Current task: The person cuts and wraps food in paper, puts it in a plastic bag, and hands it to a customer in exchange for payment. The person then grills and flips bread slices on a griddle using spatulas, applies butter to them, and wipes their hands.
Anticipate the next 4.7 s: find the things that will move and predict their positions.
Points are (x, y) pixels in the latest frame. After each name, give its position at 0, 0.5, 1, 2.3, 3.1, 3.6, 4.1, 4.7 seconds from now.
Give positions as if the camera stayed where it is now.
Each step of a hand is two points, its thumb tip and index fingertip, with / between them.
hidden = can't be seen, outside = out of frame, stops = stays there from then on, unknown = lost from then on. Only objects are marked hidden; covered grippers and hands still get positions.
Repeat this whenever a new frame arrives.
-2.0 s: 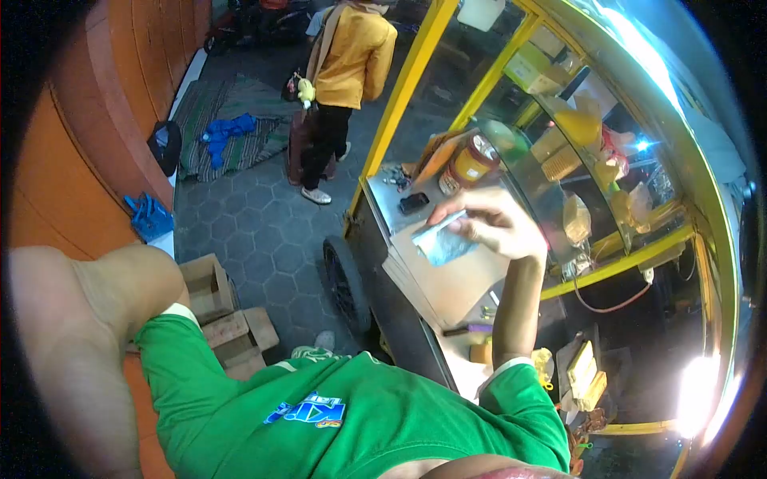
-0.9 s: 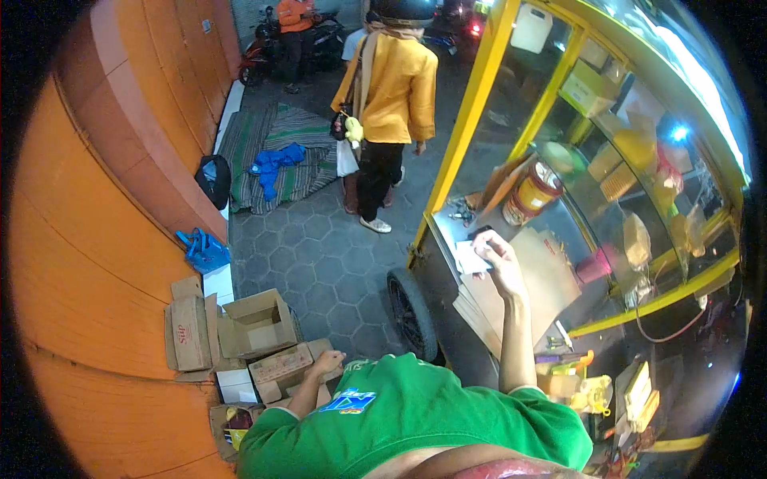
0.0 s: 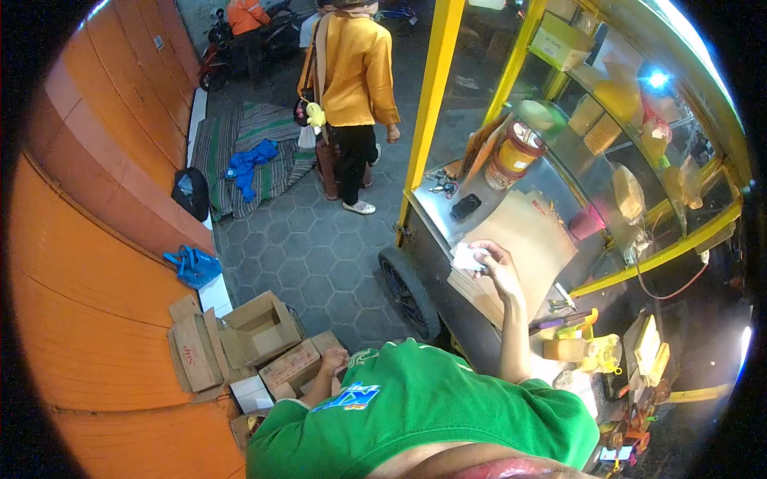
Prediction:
folded banknote: (469, 257) (492, 267) (511, 260) stops
metal spatula with reddish wooden handle: hidden hidden hidden (660, 350) (670, 328) (655, 347) (659, 356) (648, 371)
metal spatula with dark handle: hidden hidden hidden (665, 387) (672, 378) (650, 389) (670, 377) (652, 403)
pale buttered bread loaf: (646, 346) (646, 346) (646, 346) (646, 346) (669, 347) (659, 364) (660, 357) (651, 350)
left hand: (343, 357)/(347, 352) (343, 362)/(346, 365) (440, 291)/(442, 284) (651, 359)/(641, 357) (658, 333)/(651, 336) (647, 351)/(638, 349) (651, 362)/(643, 358) (642, 378)/(631, 380)
right hand: (477, 254)/(473, 248) (500, 268)/(500, 261) (503, 300)/(507, 288) (659, 398)/(662, 394) (668, 383)/(671, 375) (656, 394)/(651, 390) (667, 389)/(669, 384) (657, 412)/(654, 410)

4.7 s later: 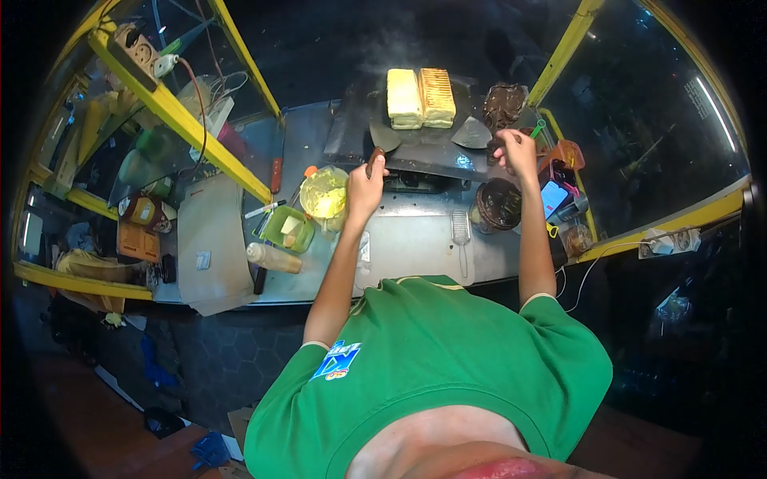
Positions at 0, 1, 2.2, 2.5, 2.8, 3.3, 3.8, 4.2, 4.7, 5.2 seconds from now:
folded banknote: (203, 260) (200, 262) (208, 259) (209, 258) (209, 261) (149, 317) (110, 344) (107, 332) (109, 336) (105, 340)
metal spatula with reddish wooden handle: (382, 141) (397, 157) stops
metal spatula with dark handle: (476, 135) (455, 147) stops
left hand: (383, 157)/(384, 173) (303, 409)/(307, 410) (286, 409)/(287, 411) (278, 407)/(282, 408) (278, 405)/(281, 405) (289, 404)/(292, 404) (294, 409)/(296, 408) (296, 414)/(299, 413) (296, 418)/(297, 415) (290, 416)/(293, 414)
right hand: (500, 132)/(496, 133) (201, 270)/(201, 257) (208, 255)/(210, 253) (209, 254)/(212, 251) (208, 257)/(210, 251) (149, 310)/(148, 303) (110, 337)/(110, 337) (105, 324)/(106, 326) stops

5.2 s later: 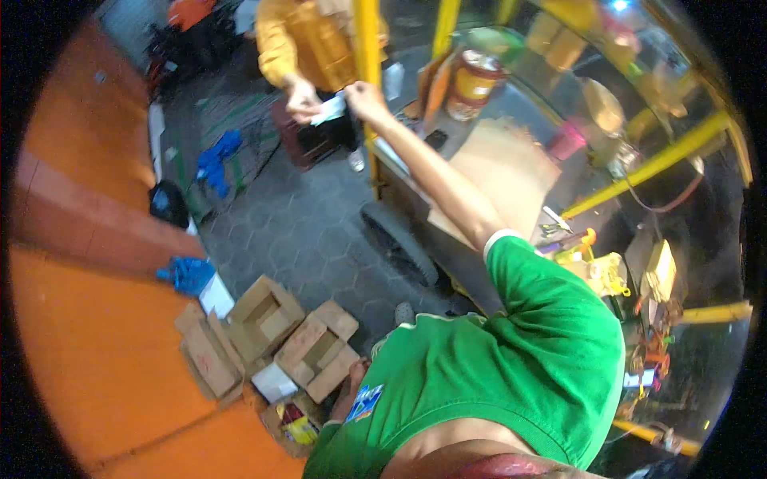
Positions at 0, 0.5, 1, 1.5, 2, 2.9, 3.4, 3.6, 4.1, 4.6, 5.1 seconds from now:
folded banknote: (328, 110) (486, 132) hidden hidden hidden hidden hidden hidden hidden hidden hidden
metal spatula with reddish wooden handle: hidden (643, 295) (643, 295) (643, 295) (643, 295) (643, 295) (670, 284) (671, 282) (669, 281) stops
metal spatula with dark handle: hidden (654, 316) (654, 316) hidden hidden (655, 319) (660, 317) (663, 302) (664, 317) stops
pale buttered bread loaf: (656, 269) (656, 269) (656, 269) (656, 269) (656, 269) (656, 269) (656, 269) (666, 265) (671, 275) (671, 271) (667, 268)
toasted bread loaf with brown ridges: (667, 280) (667, 280) (667, 280) (667, 280) (667, 280) (667, 280) (667, 280) (667, 280) (668, 287) (675, 296) (677, 302)
left hand: (364, 355)/(368, 355) (438, 305)/(432, 315) (666, 387)/(661, 391) (689, 421)/(704, 406) (668, 441)/(677, 421) (637, 310)/(625, 313) (666, 303)/(656, 299) (669, 298)/(661, 290) (667, 291)/(662, 283) stops

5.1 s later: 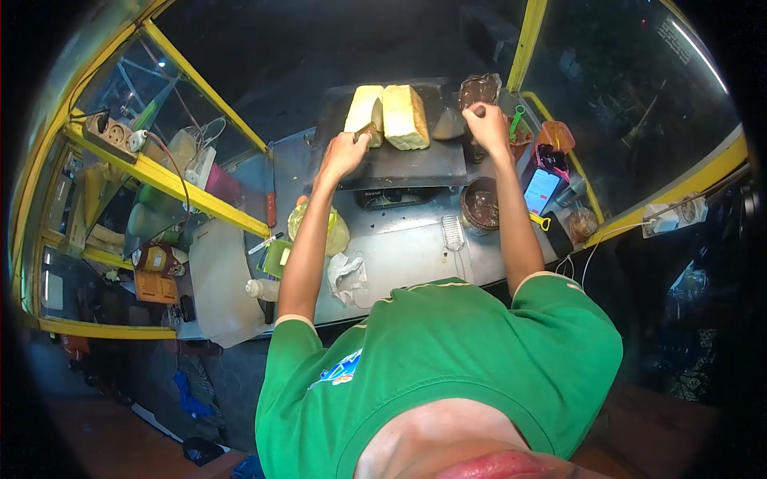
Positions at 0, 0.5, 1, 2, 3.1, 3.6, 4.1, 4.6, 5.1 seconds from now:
metal spatula with reddish wooden handle: (373, 122) (387, 122) (374, 121) (395, 122) (388, 161) (388, 174) stops
metal spatula with dark handle: (451, 123) (447, 105) (441, 119) (451, 114) (433, 103) (430, 109) (426, 114) (430, 106) (430, 106)
toasted bread loaf with brown ridges: (405, 116) (417, 118) (408, 120) (423, 117) (401, 116) stops
left hand: (370, 134)/(361, 133) (375, 134)/(369, 146) (362, 132)/(355, 147) (388, 141)/(372, 151) (376, 185)/(386, 201) (379, 210)/(394, 215) (379, 214)/(395, 224) (387, 211)/(396, 225) (392, 211)/(400, 225)
right hand: (463, 111)/(466, 114) (445, 102)/(449, 99) (463, 94)/(463, 101) (460, 93)/(459, 98) (433, 91)/(435, 95) (430, 96)/(432, 102) (427, 99)/(430, 104) (429, 93)/(432, 98) (429, 92)/(430, 99)

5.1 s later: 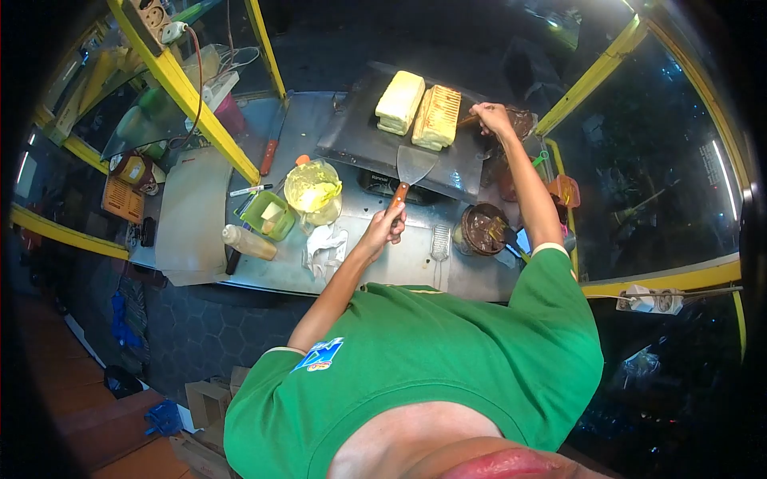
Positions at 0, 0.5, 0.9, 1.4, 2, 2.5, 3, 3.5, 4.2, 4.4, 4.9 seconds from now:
metal spatula with reddish wooden handle: (411, 170) (406, 173) (404, 173) (404, 170) (404, 171) (409, 111) (412, 118) (423, 118) (433, 115) (433, 105) (435, 108)
left hand: (401, 204)/(403, 220) (397, 207)/(401, 223) (396, 208)/(401, 223) (390, 206)/(407, 214) (384, 200)/(392, 216) (398, 135)/(388, 149) (401, 139)/(388, 151) (417, 140)/(398, 145) (430, 130)/(410, 127) stops

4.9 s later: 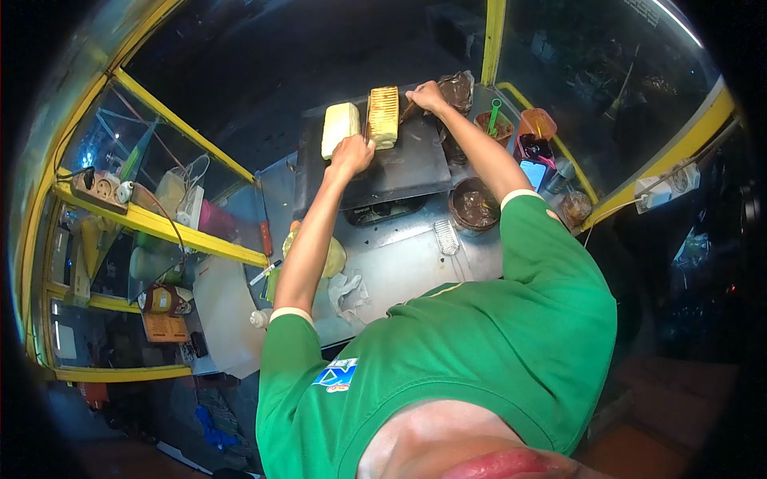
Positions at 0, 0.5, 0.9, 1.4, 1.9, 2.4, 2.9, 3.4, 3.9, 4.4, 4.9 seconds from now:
metal spatula with reddish wooden handle: (366, 126) (366, 135) (355, 142) (362, 133) (357, 136) (346, 149) (334, 165) (362, 196) (359, 197) stops
metal spatula with dark handle: (407, 111) (413, 125) (437, 137) (414, 130) (416, 137) (419, 133) (421, 129) (411, 160) (397, 169) (378, 182) (378, 182)
toasted bread loaf with brown ridges: (383, 116) (386, 131) (390, 133) (388, 124) (387, 129) (381, 124) stops
yellow plastic butter spreader: (319, 248) (319, 248) (319, 248) (319, 248) (319, 248) (319, 248) (319, 248) (319, 248) (313, 249) (306, 250) (308, 260)
left hand: (371, 144)/(358, 150) (369, 159)/(357, 165) (345, 159)/(338, 172) (354, 151)/(343, 166) (345, 152)/(342, 169) (356, 148)/(356, 155) (335, 183)/(328, 194) (351, 221)/(369, 232) (321, 290)/(312, 295) (324, 274)/(295, 277) (325, 276)/(298, 276)
right hand: (408, 95)/(413, 101) (413, 109)/(418, 115) (447, 113)/(452, 119) (413, 123)/(416, 124) (422, 124)/(424, 127) (414, 113)/(411, 114) (441, 138)/(435, 128) (441, 148)/(444, 142) (308, 259)/(298, 249) (302, 249)/(307, 246) (308, 250)/(310, 254)

